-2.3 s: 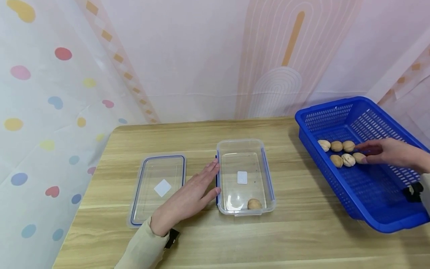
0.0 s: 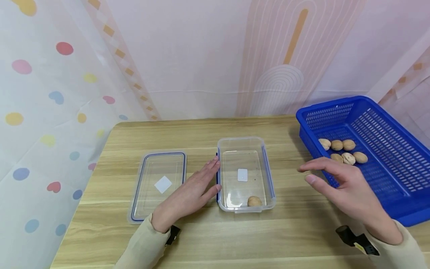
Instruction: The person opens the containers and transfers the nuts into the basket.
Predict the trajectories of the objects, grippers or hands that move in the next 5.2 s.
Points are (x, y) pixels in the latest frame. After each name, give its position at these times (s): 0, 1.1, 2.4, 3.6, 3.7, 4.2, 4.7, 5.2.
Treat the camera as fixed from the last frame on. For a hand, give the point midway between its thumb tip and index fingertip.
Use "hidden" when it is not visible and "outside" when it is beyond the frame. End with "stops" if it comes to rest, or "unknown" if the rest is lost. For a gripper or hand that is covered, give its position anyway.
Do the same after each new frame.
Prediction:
light brown walnut: (254, 202) (254, 202) (252, 198) (258, 187) (259, 187) (273, 188) (311, 187) (340, 178)
right hand: (293, 173) (241, 193) (240, 198) (247, 186) (249, 187) (263, 187) (298, 186) (326, 176)

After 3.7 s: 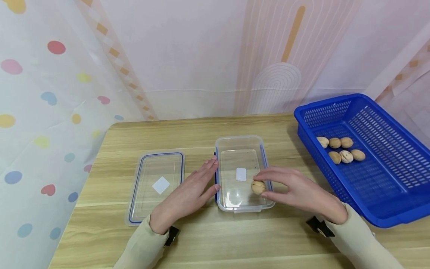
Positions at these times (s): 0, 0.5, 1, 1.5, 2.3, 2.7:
light brown walnut: (258, 187) (272, 188) (310, 186) (339, 176) (347, 135) (342, 128)
right hand: (248, 186) (262, 186) (297, 185) (325, 175) (335, 133) (328, 126)

